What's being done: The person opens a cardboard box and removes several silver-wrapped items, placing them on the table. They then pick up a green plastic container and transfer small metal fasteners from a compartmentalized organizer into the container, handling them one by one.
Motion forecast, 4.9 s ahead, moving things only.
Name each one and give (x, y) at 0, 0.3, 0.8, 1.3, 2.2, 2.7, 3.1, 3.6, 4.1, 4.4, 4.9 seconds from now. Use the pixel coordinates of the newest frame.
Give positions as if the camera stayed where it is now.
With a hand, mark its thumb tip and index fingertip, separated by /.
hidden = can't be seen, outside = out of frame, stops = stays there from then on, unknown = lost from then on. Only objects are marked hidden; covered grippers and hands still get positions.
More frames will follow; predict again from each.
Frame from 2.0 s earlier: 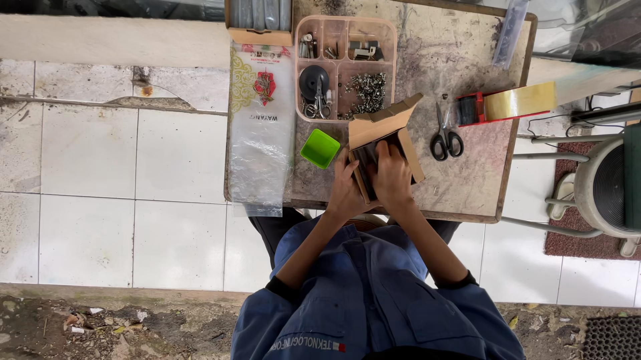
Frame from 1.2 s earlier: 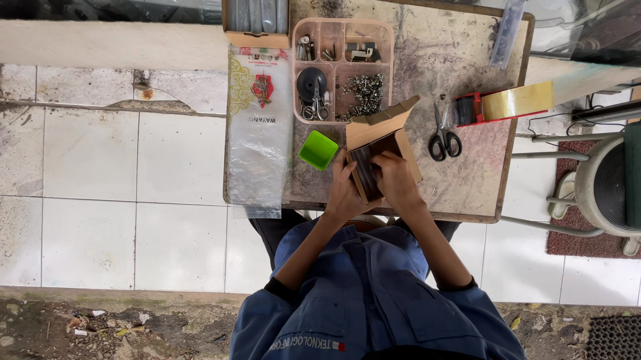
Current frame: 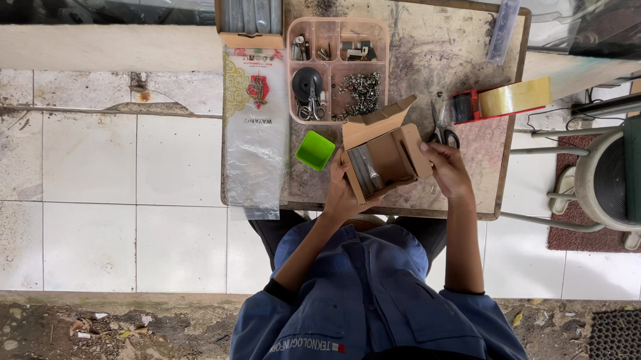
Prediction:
cardboard box with ink-spotted lid: (249, 17) (249, 17) (249, 17) (249, 17) (249, 17) (249, 17) (249, 17) (249, 17) (246, 1) (247, 0) (236, 41)
left hand: (387, 197)/(352, 169) (382, 196)/(337, 169) (382, 206)/(344, 157) (380, 211)/(347, 164) (350, 203)/(331, 178) (294, 155)/(296, 152) (219, 46)/(215, 52) (220, 56)/(211, 54) (211, 60)/(209, 60) (194, 64)/(205, 58) (147, 79)/(183, 50)
right hand: (422, 151)/(418, 156) (421, 155)/(419, 156) (418, 157)/(419, 161) (426, 155)/(422, 154) (430, 156)/(430, 150) (444, 152)/(446, 149) (446, 160)/(447, 159) (409, 92)/(410, 87) (257, 47)/(248, 32) (253, 41)/(239, 31) (248, 83)/(243, 89)

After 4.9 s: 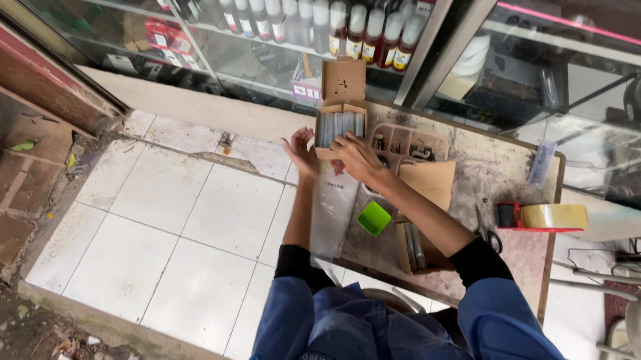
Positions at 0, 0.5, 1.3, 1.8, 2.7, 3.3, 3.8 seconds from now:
cardboard box with ink-spotted lid: (340, 130) (329, 221) (336, 232) stops
silver-wrapped packet: (418, 247) (418, 247) (418, 247) (418, 247) (419, 237) (317, 234) (316, 235)
left hand: (277, 140)/(304, 128) (292, 215)/(309, 191) (357, 241)/(349, 227) (425, 277)/(424, 264) (350, 279)/(312, 229) (337, 273)/(305, 217) (331, 282)/(306, 217)
right hand: (342, 158)/(338, 162) (336, 254)/(328, 257) (435, 252)/(435, 247) (417, 248)/(422, 243) (412, 237)/(416, 223) (314, 234)/(318, 230) (315, 251)/(310, 235)

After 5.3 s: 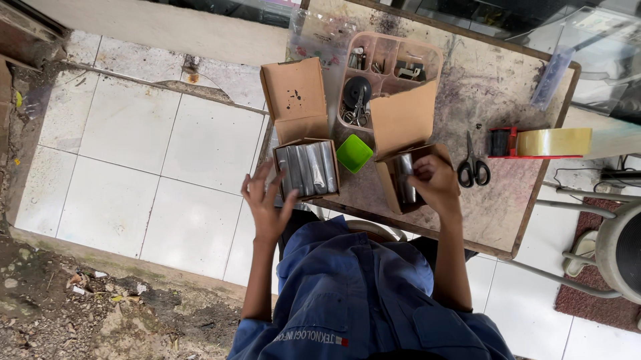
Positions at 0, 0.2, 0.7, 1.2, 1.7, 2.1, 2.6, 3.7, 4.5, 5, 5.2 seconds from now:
silver-wrapped packet: (407, 178) (421, 166) (311, 164) (300, 163) (304, 169) stops
silver-wrapped packet: hidden (400, 176) (400, 176) (400, 176) (400, 176) (400, 177) (400, 178) (328, 167) (327, 168) (339, 167) (343, 172)
left hand: (299, 194)/(287, 178) (274, 188)/(271, 176) (330, 190)/(309, 173) (305, 187)/(299, 173) (313, 187)/(311, 173) (327, 184)/(329, 160) (326, 194)/(328, 166) (314, 213)/(314, 137) (315, 214)/(312, 140) (322, 178)/(355, 187) (335, 186)/(352, 206)
right hand: (409, 184)/(415, 173) (422, 170)/(430, 158) (315, 171)/(316, 156) (311, 173)/(312, 154) (340, 175)/(345, 162) (406, 182)/(408, 173) (398, 181)/(402, 173) (330, 166)/(334, 144) (329, 162)/(331, 147) (350, 156)/(354, 143) (352, 170)/(352, 146)

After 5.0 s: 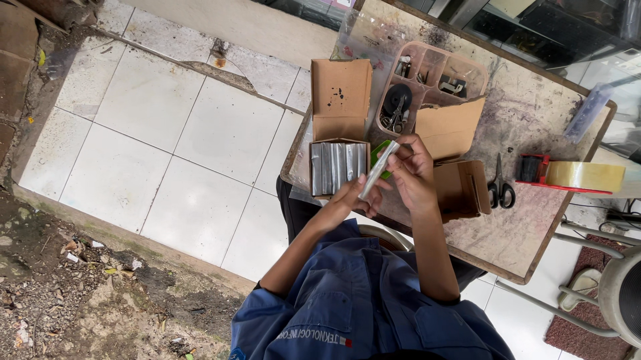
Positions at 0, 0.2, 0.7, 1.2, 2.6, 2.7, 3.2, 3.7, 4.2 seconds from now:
silver-wrapped packet: (379, 170) (382, 175) (385, 174) (384, 181) (370, 172) (372, 164) (358, 168) stops
left hand: (362, 178)/(389, 192) (372, 188)/(386, 210) (379, 198)/(379, 194) (387, 203)/(384, 198) (365, 196)/(380, 204) (364, 200)/(378, 203) (343, 199)/(348, 189) (352, 193)/(353, 182) (432, 219)/(439, 199)
right hand: (391, 161)/(395, 149) (390, 175)/(393, 152) (381, 189)/(386, 167) (382, 190)/(389, 167) (371, 170)/(370, 159) (374, 159)/(373, 149) (353, 165)/(352, 143) (517, 156)/(518, 150) (483, 214)/(483, 207)

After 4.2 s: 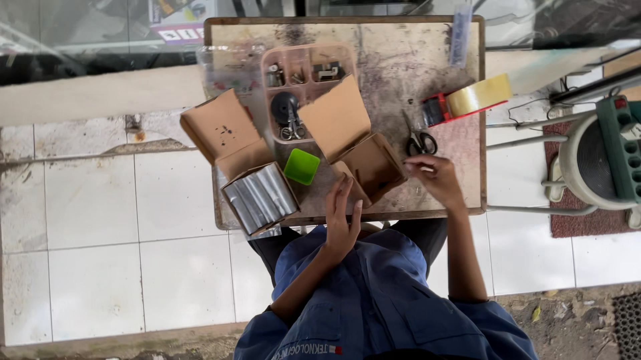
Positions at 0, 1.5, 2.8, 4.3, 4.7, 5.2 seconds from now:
brown cardboard box with printed lid: (368, 168) (373, 168) (373, 173) (418, 22) (415, 22) (414, 29)
left hand: (357, 205)/(353, 184) (369, 204)/(345, 175) (360, 200)/(365, 189) (361, 187)/(347, 175) (358, 194)/(345, 180) (208, 233)/(193, 217)
right hand: (410, 172)/(406, 166) (378, 199)/(374, 191) (389, 206)/(390, 193) (435, 59)/(431, 1) (425, 63)/outside (320, 185)/(315, 161)

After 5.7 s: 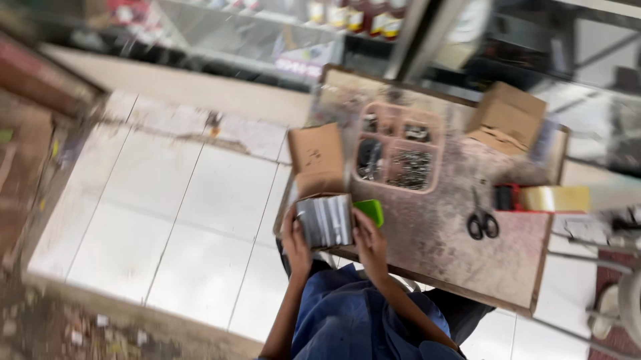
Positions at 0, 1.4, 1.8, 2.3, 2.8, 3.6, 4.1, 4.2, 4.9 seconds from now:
left hand: (295, 225)/(294, 209) (334, 254)/(316, 185) (329, 247)/(326, 189) (327, 245)/(324, 189) (324, 213)/(326, 193) (326, 223)/(326, 192) (327, 230)/(329, 198) (329, 228)/(329, 198) (338, 241)/(338, 217)
right hand: (357, 232)/(356, 214) (331, 196)/(322, 176) (333, 187)/(320, 180) (332, 167)/(326, 163) (338, 181)/(331, 181) (346, 178)/(337, 176) (342, 190)/(333, 185) (342, 194)/(334, 190) (350, 227)/(336, 223)

